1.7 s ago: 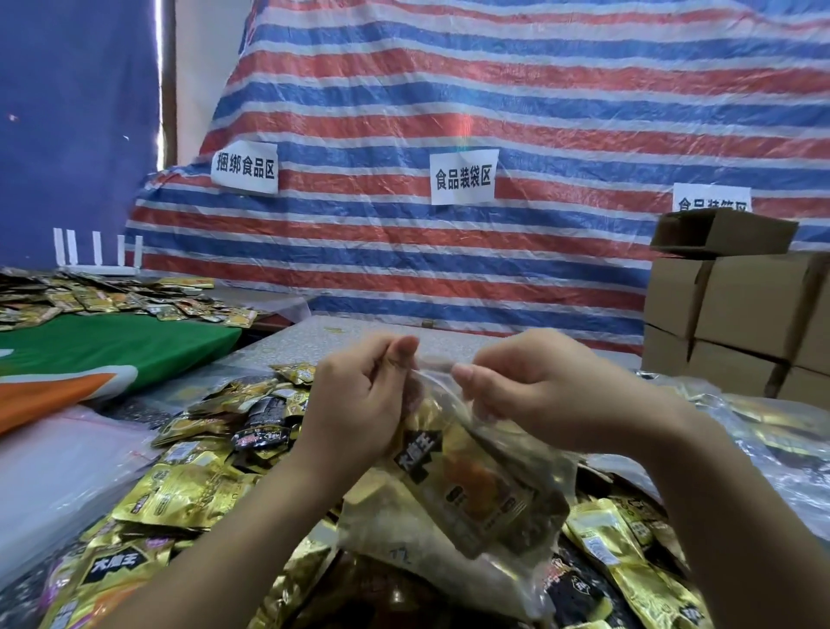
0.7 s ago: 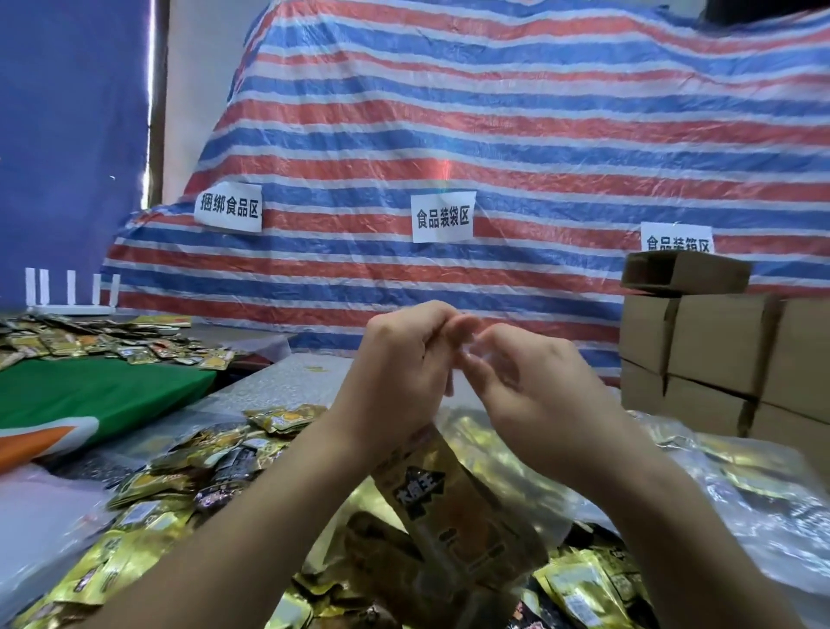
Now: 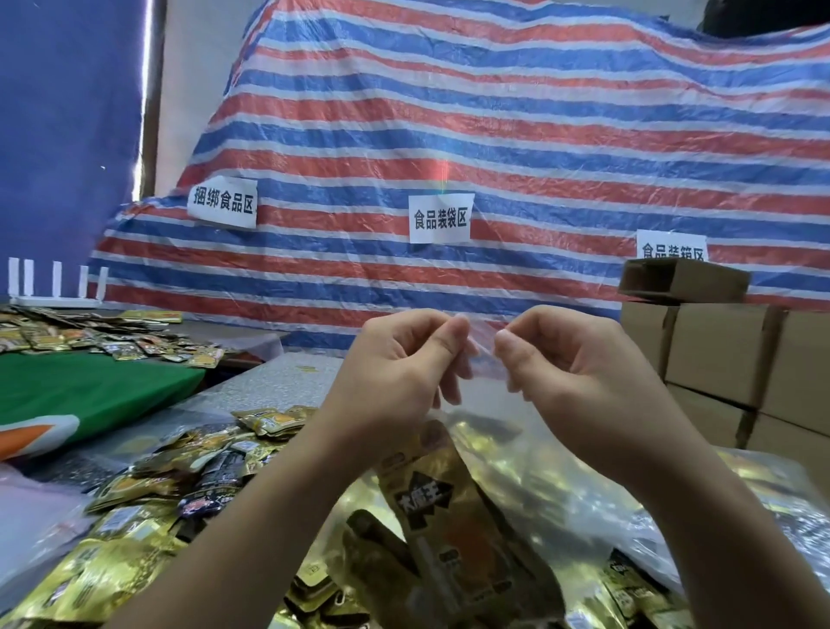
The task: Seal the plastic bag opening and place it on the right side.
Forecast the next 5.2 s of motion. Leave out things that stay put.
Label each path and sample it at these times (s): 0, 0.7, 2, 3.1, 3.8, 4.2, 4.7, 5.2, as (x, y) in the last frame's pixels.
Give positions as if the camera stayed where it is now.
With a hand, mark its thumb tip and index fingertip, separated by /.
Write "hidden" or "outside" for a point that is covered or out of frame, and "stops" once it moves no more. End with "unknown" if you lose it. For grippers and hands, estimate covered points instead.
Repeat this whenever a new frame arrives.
clear zip bag filled with golden packets: (456, 493) (474, 519) (406, 465) (373, 449) (422, 486) (424, 548) (521, 417) (684, 471)
left hand: (463, 317)/(472, 362) (486, 330)/(487, 373) (361, 285)/(372, 321) (339, 273)/(358, 314) (397, 287)/(408, 342) (452, 330)/(451, 377) (447, 330)/(456, 346) (475, 361)/(483, 392)
right hand: (495, 335)/(498, 368) (481, 344)/(486, 371) (466, 367)/(475, 394) (495, 376)/(496, 401) (460, 358)/(474, 401) (380, 502)/(417, 506) (530, 395)/(528, 411) (730, 453)/(771, 458)

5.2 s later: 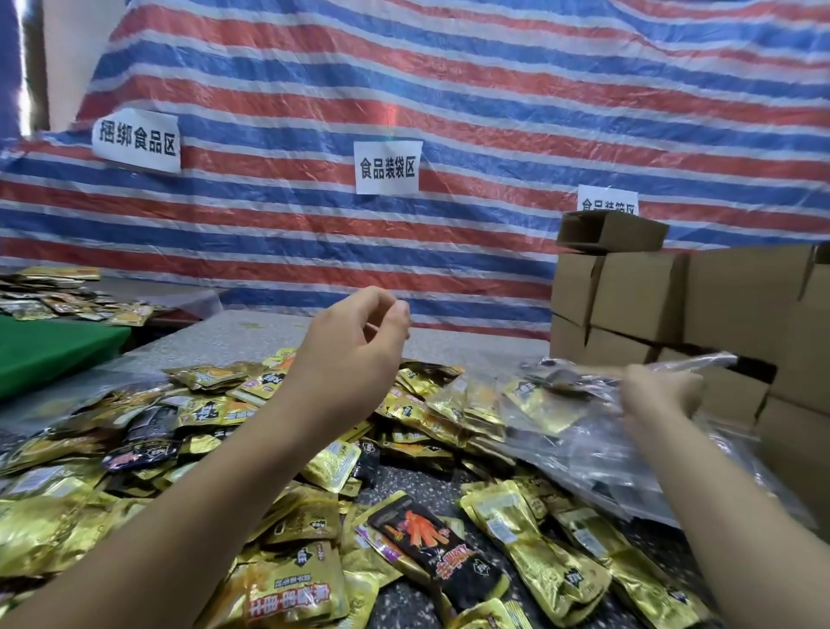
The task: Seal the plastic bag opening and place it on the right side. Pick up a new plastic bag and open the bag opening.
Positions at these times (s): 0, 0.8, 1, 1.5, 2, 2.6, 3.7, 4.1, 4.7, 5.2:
clear zip bag filled with golden packets: (590, 396) (596, 403) (541, 409) stops
clear zip plastic bag: outside outside outside outside outside outside outside (252, 335) (386, 396) (398, 357)
left hand: (401, 300)/(410, 329) (409, 305)/(415, 337) (413, 304)/(418, 333) (407, 303)/(417, 324) (370, 280)/(364, 354) (36, 426)/outside outside/(14, 343) (213, 263)/(251, 273) (402, 320)/(423, 317) (417, 350)/(431, 326)
right hand: (631, 380)/(663, 383) (544, 399)/(556, 378) (535, 377)/(550, 372) (416, 323)/(416, 361) (362, 330)/(361, 360) (353, 314)/(326, 393) (350, 327)/(339, 395) (363, 320)/(350, 375) (435, 279)/(381, 328) (432, 320)/(401, 336)

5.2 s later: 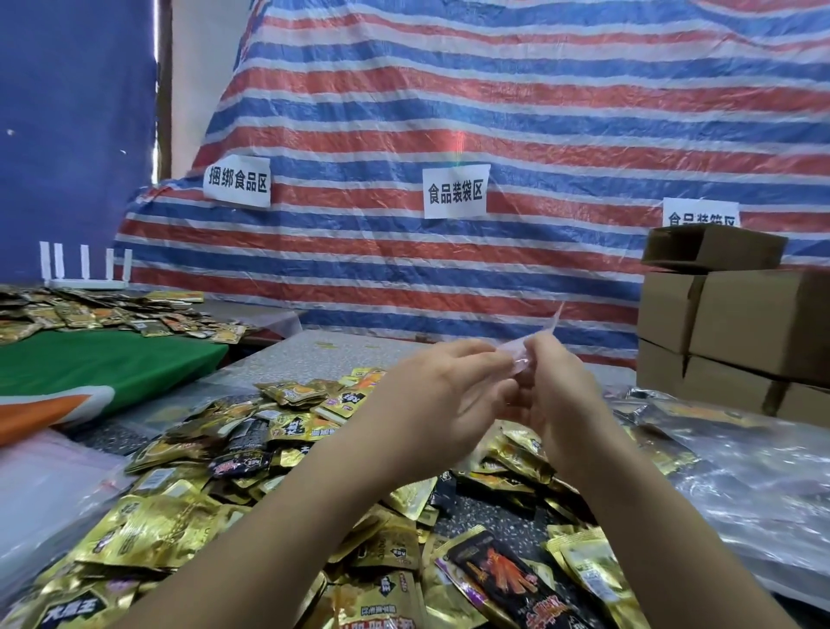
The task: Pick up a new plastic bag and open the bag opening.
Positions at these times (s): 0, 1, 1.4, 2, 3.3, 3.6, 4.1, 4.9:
clear zip plastic bag: (508, 389) (511, 353) (492, 365) (486, 404) (455, 393) (450, 407) (461, 404) (505, 403)
left hand: (507, 377)/(519, 353) (484, 368)/(485, 383) (481, 373)/(475, 394) (485, 372)/(484, 393) (392, 328)/(378, 360) (446, 338)/(429, 370) (457, 352)/(440, 373) (467, 400)/(467, 383)
right hand: (518, 346)/(485, 362) (480, 347)/(469, 374) (478, 366)/(472, 387) (479, 367)/(455, 387) (518, 361)/(529, 383) (485, 347)/(507, 320) (496, 354)/(509, 345) (534, 362)/(545, 387)

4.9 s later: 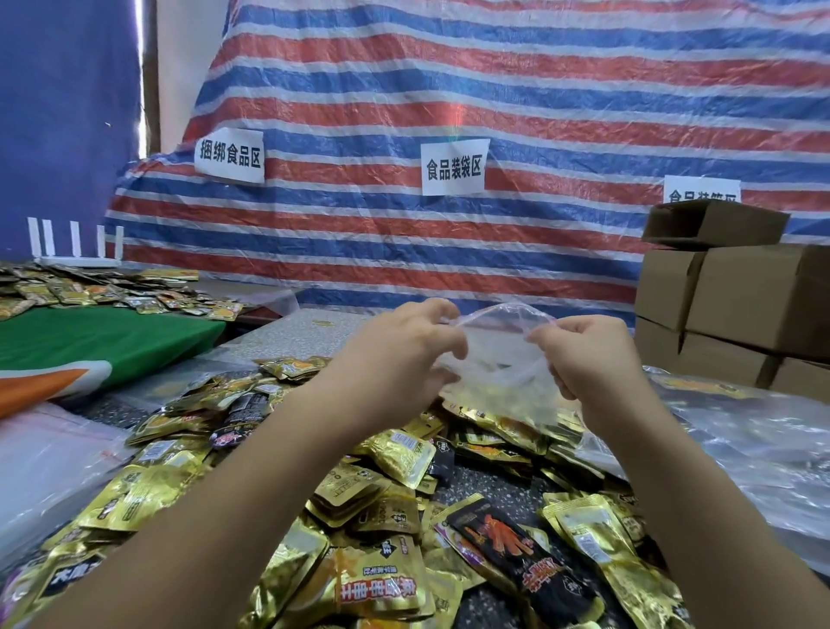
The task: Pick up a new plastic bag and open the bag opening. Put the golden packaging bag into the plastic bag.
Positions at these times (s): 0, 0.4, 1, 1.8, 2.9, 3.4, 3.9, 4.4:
clear zip plastic bag: (506, 366) (464, 332) (449, 327) (447, 337) (473, 429) (488, 414) (469, 399) (460, 386)
golden snack packet bundle: (398, 454) (398, 454) (357, 439) (361, 406) (459, 313) (463, 345) (448, 341) (397, 419)
left hand: (466, 370)/(466, 354) (420, 303)/(399, 309) (411, 292)/(390, 302) (404, 302)/(384, 315) (458, 354)/(474, 350) (451, 329)/(462, 311) (452, 300)/(462, 285) (435, 267)/(447, 255)
right hand: (532, 333)/(543, 358) (566, 307)/(537, 316) (365, 436)/(389, 417) (410, 439)/(400, 421) (490, 366)/(471, 338) (497, 383)/(478, 373) (479, 352)/(491, 359) (487, 336)/(489, 344)

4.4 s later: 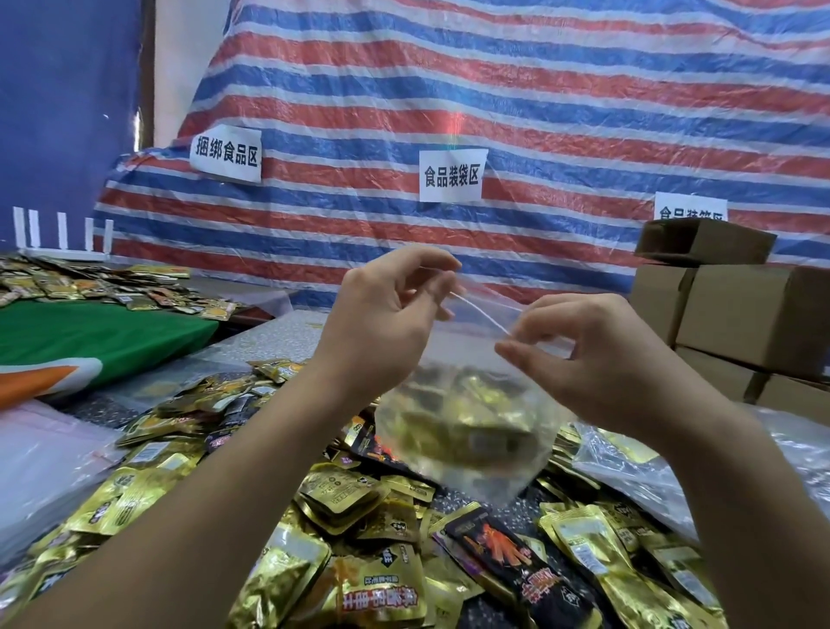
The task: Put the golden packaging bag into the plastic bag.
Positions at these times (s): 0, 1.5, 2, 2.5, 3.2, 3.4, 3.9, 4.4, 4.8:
clear zip plastic bag: (469, 396) (379, 341) (373, 326) (377, 336) (396, 350) (407, 365) (437, 398) stops
golden snack packet bundle: (460, 438) (338, 418) (317, 420) (311, 429) (323, 437) (329, 453) (386, 464) stops
golden snack packet bundle: (340, 497) (340, 497) (340, 497) (348, 496) (446, 472) (472, 380) (605, 276) (566, 278) (559, 276)
left hand: (447, 277)/(459, 266) (354, 214)/(369, 232) (324, 178)/(346, 199) (316, 178)/(338, 199) (345, 199)/(367, 233) (382, 228)/(396, 258) (423, 273)/(431, 299) (434, 278)/(437, 301) (433, 273)/(438, 299)
right hand: (498, 347)/(498, 355) (467, 378)/(459, 391) (368, 462)/(359, 451) (363, 434)/(352, 431) (420, 469)/(407, 457) (456, 401)/(449, 376) (622, 256)/(586, 251) (577, 259)/(538, 258) (555, 275)/(537, 253)

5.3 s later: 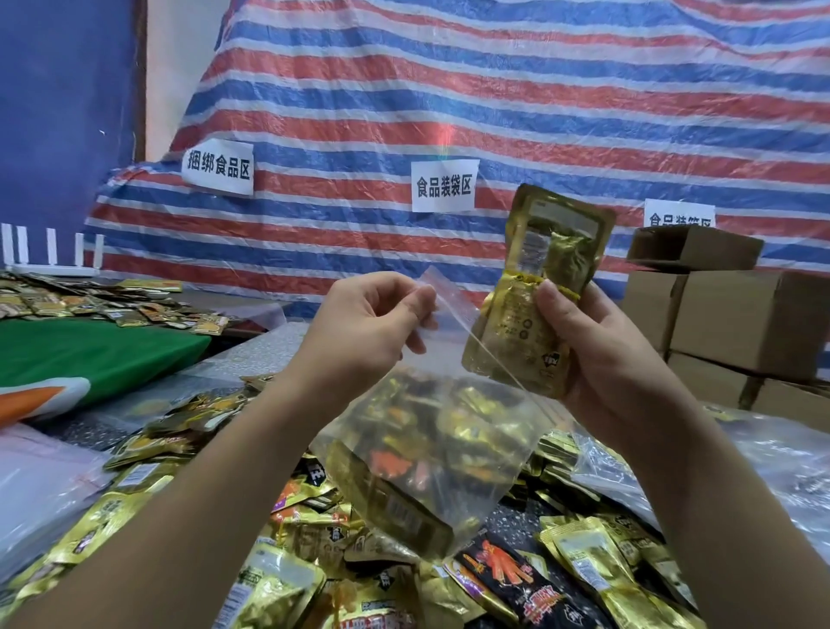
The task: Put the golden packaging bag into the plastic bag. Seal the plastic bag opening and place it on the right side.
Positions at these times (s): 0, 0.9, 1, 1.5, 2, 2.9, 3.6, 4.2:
clear zip plastic bag: (434, 421) (401, 423) (404, 423) (405, 412) (415, 429) (441, 417) (453, 433) (475, 452)
golden snack packet bundle: (386, 503) (386, 497) (389, 495) (378, 481) (385, 501) (400, 517) (430, 527) (392, 583)
golden snack packet bundle: (541, 291) (519, 303) (514, 307) (486, 349) (495, 375) (426, 478) (453, 486) (463, 547)
left hand: (427, 289)/(434, 314) (433, 288)/(447, 319) (433, 283)/(449, 318) (432, 275)/(451, 295) (433, 286)/(462, 305) (428, 275)/(453, 311) (421, 292)/(439, 319) (451, 266)/(462, 309)
right hand: (541, 295)/(513, 274) (520, 313)/(506, 285) (516, 313)/(503, 287) (489, 365)/(470, 336) (492, 386)/(479, 368) (494, 313)/(487, 345) (505, 326)/(509, 317) (507, 281)/(525, 332)

